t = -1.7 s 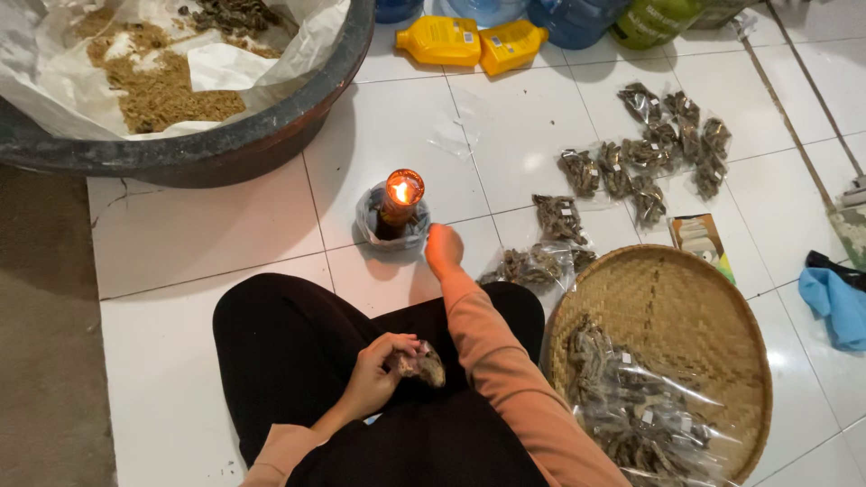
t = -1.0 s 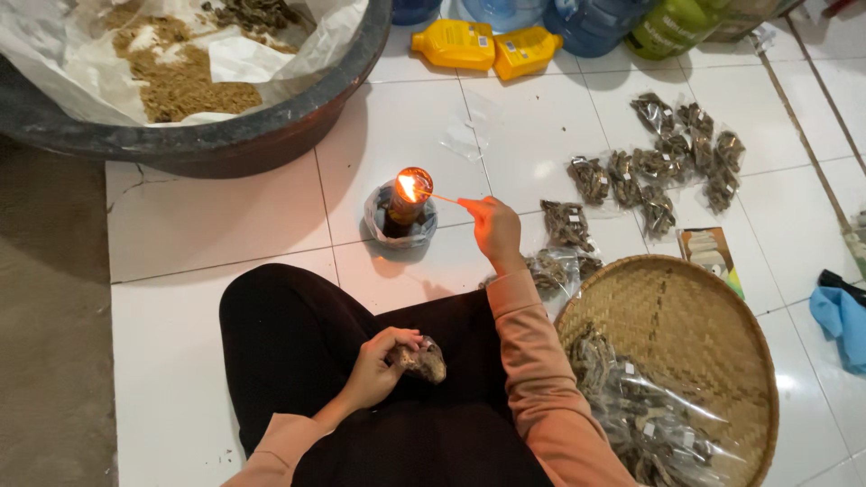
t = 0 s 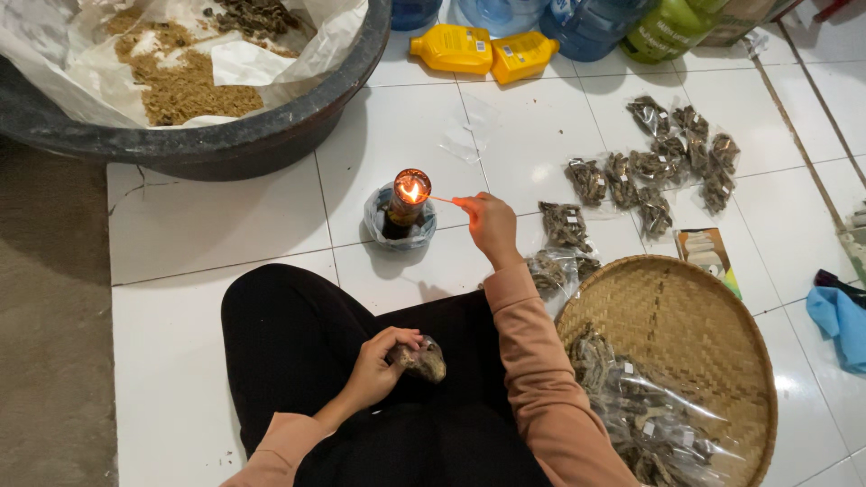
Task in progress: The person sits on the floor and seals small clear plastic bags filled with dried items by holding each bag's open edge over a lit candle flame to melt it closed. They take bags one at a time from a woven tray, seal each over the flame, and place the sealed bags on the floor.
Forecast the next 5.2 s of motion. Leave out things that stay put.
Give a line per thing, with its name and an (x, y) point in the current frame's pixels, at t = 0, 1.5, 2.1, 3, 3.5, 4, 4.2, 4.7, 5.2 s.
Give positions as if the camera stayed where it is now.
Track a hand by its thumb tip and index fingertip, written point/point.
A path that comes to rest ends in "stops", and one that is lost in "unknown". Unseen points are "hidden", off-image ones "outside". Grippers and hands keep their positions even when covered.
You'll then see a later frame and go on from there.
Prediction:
small clear plastic bag of dried items: (421, 358) (419, 358) (419, 358) (416, 357) (418, 359) (416, 354) (410, 338) (394, 307) (412, 290)
thin wooden stick: (442, 199) (446, 201) (450, 191) (447, 195) (443, 190) (462, 191) (467, 224) (442, 230) hidden
left hand: (409, 356)/(415, 349) (408, 357)/(416, 349) (414, 356)/(416, 348) (408, 357)/(418, 340) (409, 354)/(421, 343) (412, 350)/(418, 340) (394, 333)/(398, 319) (376, 298)/(377, 280) (399, 277)/(401, 259)
right hand: (468, 206)/(456, 198) (476, 207)/(465, 200) (482, 197)/(470, 192) (480, 200)/(468, 195) (471, 194)/(461, 191) (494, 215)/(489, 202) (491, 242)/(486, 233) (439, 232)/(449, 221) (436, 292)/(433, 265)

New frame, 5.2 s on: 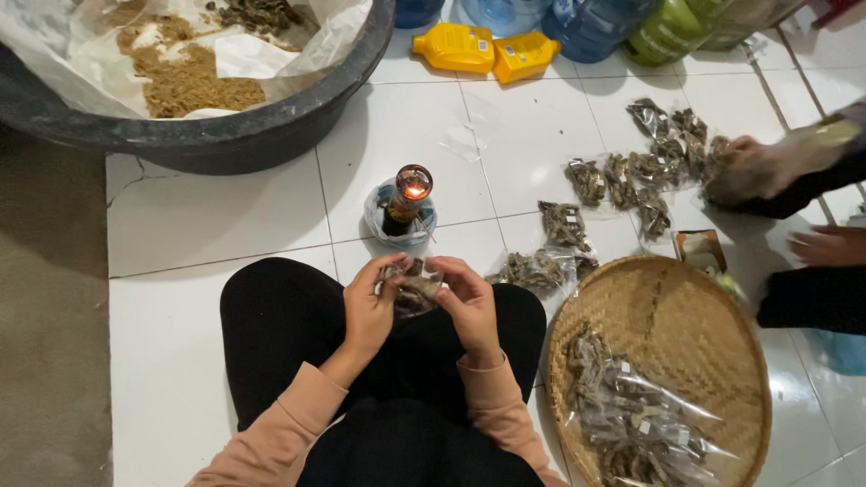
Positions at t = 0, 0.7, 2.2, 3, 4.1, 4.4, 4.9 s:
small clear plastic bag of dried items: (411, 287) (424, 313) (223, 301) (280, 280) (254, 313) (261, 298) (267, 274)
left hand: (399, 273)/(400, 256) (413, 293)/(411, 288) (164, 297)/(167, 291) (229, 267)/(242, 261) (180, 296)/(154, 287) (188, 289)/(176, 281) (235, 292)/(213, 265)
right hand: (435, 289)/(433, 262) (458, 287)/(458, 283) (226, 297)/(193, 273) (280, 247)/(266, 245) (279, 258)/(248, 217) (287, 244)/(272, 217) (297, 242)/(275, 228)

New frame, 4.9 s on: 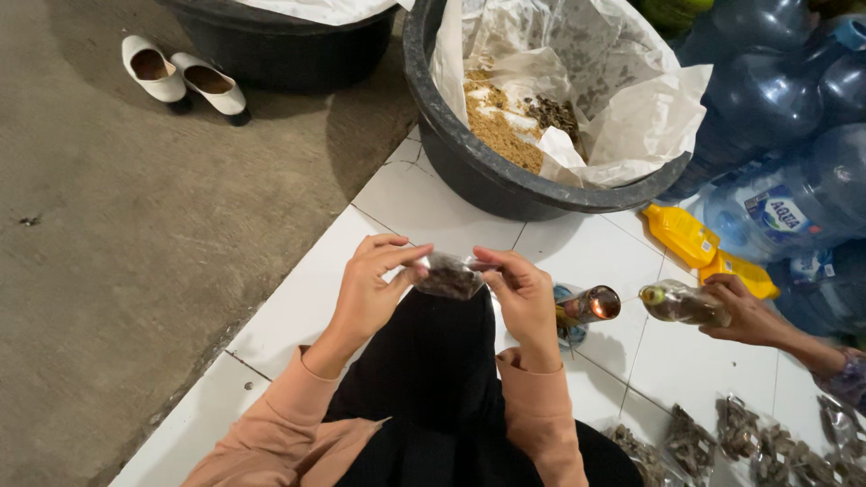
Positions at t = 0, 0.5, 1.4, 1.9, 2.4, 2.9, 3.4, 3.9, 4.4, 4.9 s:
small clear plastic bag of dried items: (448, 277) (447, 287) (475, 339) (502, 338) (532, 363) (512, 372) (512, 363) (512, 369) stops
left hand: (422, 272)/(429, 244) (416, 270)/(432, 264) (479, 309)/(481, 305) (463, 308)/(456, 310) (542, 336)/(542, 334) (540, 335)/(535, 334) (539, 326)/(528, 323) stops
right hand: (481, 273)/(477, 252) (488, 278)/(483, 267) (504, 309)/(502, 303) (550, 330)/(547, 328) (560, 341)/(559, 351) (553, 352)/(545, 345) (552, 338)/(549, 337) (550, 343)/(549, 343) stops

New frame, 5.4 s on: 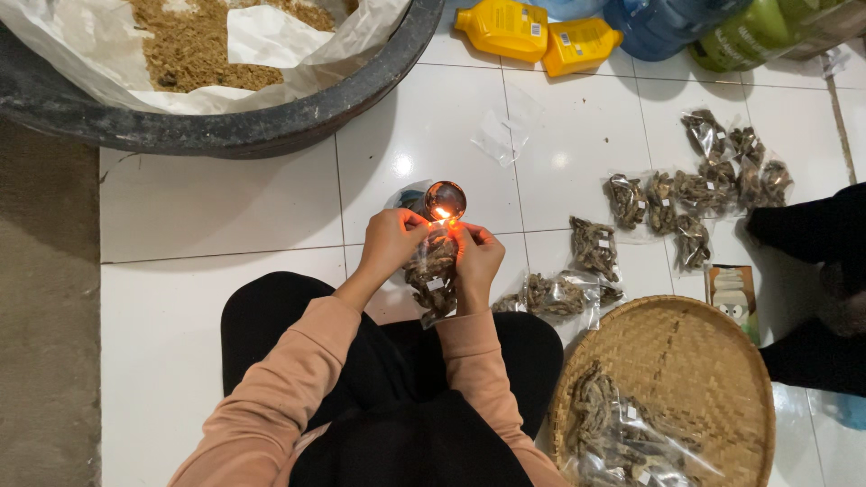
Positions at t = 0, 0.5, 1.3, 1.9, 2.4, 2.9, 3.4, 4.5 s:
small clear plastic bag of dried items: (433, 272) (433, 272) (437, 268) (440, 267) (436, 267) (439, 266) (443, 263) (446, 259)
right hand: (458, 225)/(458, 224) (459, 224)/(459, 225) (465, 221)/(465, 222) (469, 219)/(470, 220) (463, 220)/(463, 219) (465, 217)/(466, 218) (473, 215)/(473, 217) (477, 212)/(477, 214)

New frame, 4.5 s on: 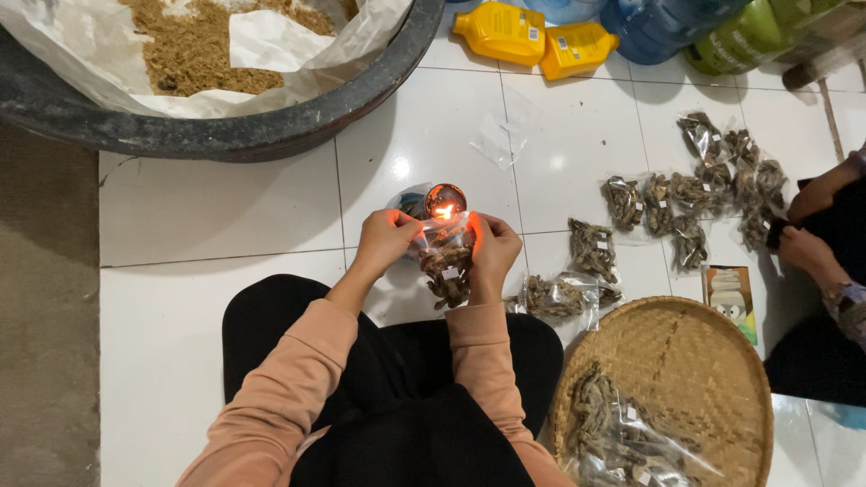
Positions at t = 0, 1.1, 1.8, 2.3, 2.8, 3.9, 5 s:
small clear plastic bag of dried items: (445, 261) (439, 262) (445, 261) (441, 261) (450, 258) (469, 259) (479, 259)
left hand: (416, 227)/(415, 230) (427, 223)/(423, 225) (423, 224)/(420, 226) (416, 223)/(416, 226) (423, 222)/(421, 226) (432, 226)/(437, 231) (445, 224)/(444, 230)
right hand: (476, 215)/(476, 216) (466, 214)/(466, 215) (475, 215)/(475, 216) (469, 214)/(469, 216) (484, 213)/(483, 215) (507, 215)/(506, 220) (518, 218)/(517, 221)

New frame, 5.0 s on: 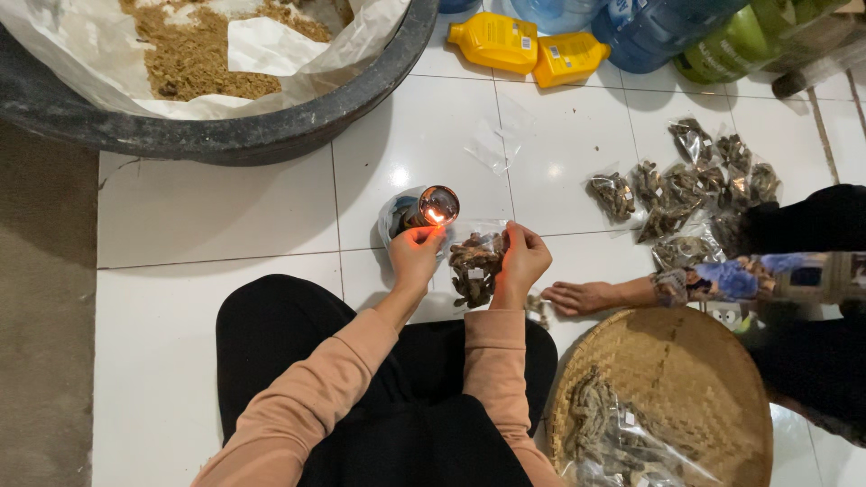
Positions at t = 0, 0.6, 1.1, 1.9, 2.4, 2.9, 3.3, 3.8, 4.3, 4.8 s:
small clear plastic bag of dried items: (475, 264) (459, 258) (442, 258) (466, 254) (465, 254) (440, 255) (428, 261) (435, 255) (459, 252) (472, 254)
left hand: (441, 229)/(440, 234) (418, 228)/(421, 234) (400, 232)/(403, 236) (429, 219)/(431, 224) (426, 219)/(429, 224) (398, 229)/(400, 233) (383, 237)/(385, 241) (395, 228)/(396, 235) (421, 219)/(422, 223) (436, 220)/(438, 227)
right hand: (513, 222)/(513, 226) (491, 212)/(492, 216) (473, 212)/(472, 215) (502, 208)/(501, 213) (499, 209)/(498, 213) (471, 208)/(470, 211) (454, 214)/(452, 213) (465, 208)/(463, 207) (493, 207)/(492, 210) (507, 210)/(506, 213)

